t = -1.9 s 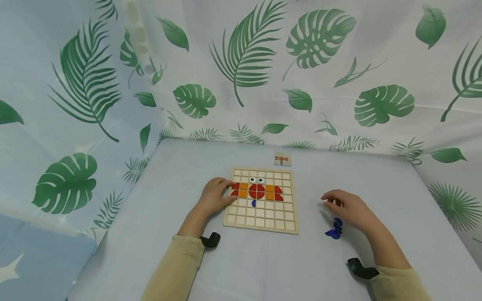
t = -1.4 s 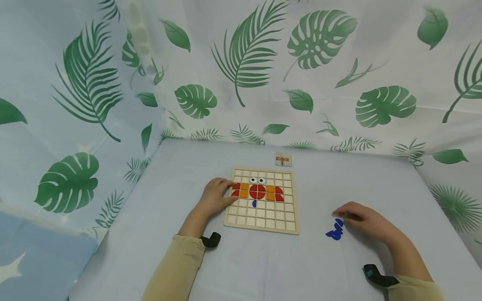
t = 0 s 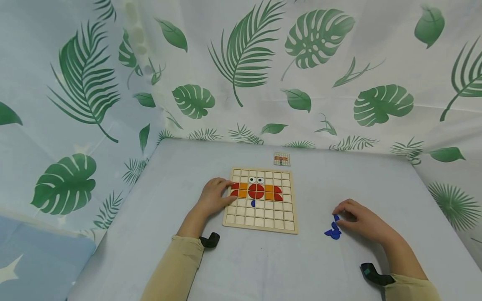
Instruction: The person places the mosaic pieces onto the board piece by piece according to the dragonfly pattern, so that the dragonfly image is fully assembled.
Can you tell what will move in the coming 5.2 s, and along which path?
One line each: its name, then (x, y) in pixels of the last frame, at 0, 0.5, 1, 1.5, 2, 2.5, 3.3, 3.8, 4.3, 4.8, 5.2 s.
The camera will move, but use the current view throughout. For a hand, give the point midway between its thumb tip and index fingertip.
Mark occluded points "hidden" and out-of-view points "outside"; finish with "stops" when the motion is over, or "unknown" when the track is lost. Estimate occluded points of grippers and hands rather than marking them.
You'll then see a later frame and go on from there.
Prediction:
blue semicircle mosaic piece: (336, 217) (335, 214) (316, 198) (290, 194) (271, 196) (260, 202) stops
right hand: (341, 219) (342, 213) (322, 200) (296, 196) (277, 198) (266, 203) (268, 203) (267, 203) (272, 198) (308, 197) (337, 211)

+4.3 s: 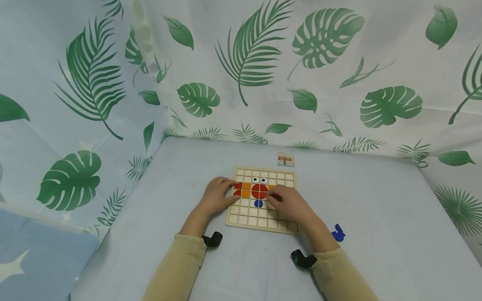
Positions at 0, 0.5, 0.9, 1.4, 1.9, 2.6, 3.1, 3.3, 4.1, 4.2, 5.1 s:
blue semicircle mosaic piece: (339, 228) (339, 228) (339, 228) (339, 228) (339, 228) (339, 226) (334, 216) (324, 213) (283, 200) (279, 200) (256, 210)
right hand: (275, 199) (312, 198) (341, 213) (348, 225) (346, 228) (346, 226) (342, 218) (332, 213) (290, 202) (286, 202) (263, 211)

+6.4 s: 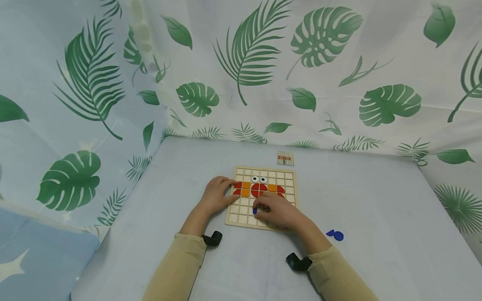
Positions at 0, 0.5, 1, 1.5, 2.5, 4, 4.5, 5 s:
blue semicircle mosaic piece: (340, 236) (340, 236) (340, 236) (340, 236) (340, 236) (341, 224) (340, 223) (341, 220)
right hand: (262, 211) (262, 211) (263, 209) (274, 199) (346, 222) stops

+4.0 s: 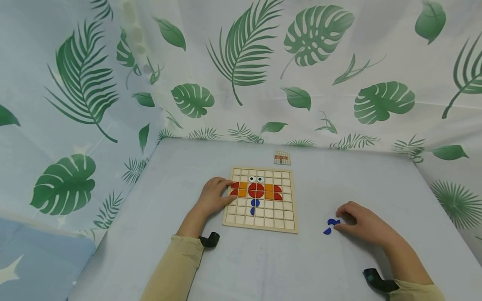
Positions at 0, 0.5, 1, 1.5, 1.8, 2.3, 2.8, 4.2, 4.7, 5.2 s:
blue semicircle mosaic piece: (337, 222) (337, 221) (337, 218) (331, 210) (314, 205) (288, 201) (270, 204) (258, 211) stops
right hand: (342, 222) (343, 221) (343, 219) (338, 211) (321, 207) (295, 204) (278, 206) (269, 211) stops

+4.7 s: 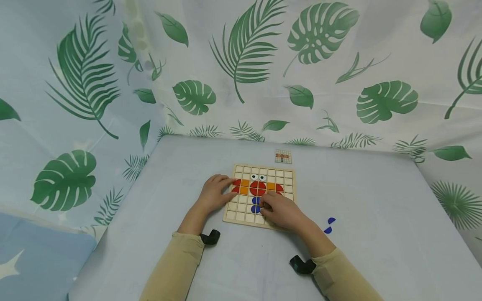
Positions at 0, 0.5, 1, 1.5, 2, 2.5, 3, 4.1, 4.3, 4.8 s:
blue semicircle mosaic piece: (331, 220) (331, 220) (331, 220) (331, 220) (331, 220) (329, 217) (328, 216) (299, 202) (288, 202) (263, 209)
right hand: (268, 210) (270, 207) (294, 196) (333, 205) (339, 215) (336, 216) (337, 216) (307, 205) (296, 204) (271, 211)

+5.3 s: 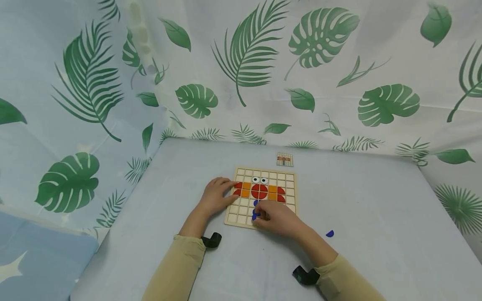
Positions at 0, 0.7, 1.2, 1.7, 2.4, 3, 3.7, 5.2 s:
blue semicircle mosaic piece: (330, 234) (330, 234) (330, 234) (330, 234) (330, 234) (330, 235) (328, 227) (311, 212)
right hand: (262, 219) (260, 221) (260, 222) (265, 215) (315, 212) (336, 226) (336, 224) (317, 214)

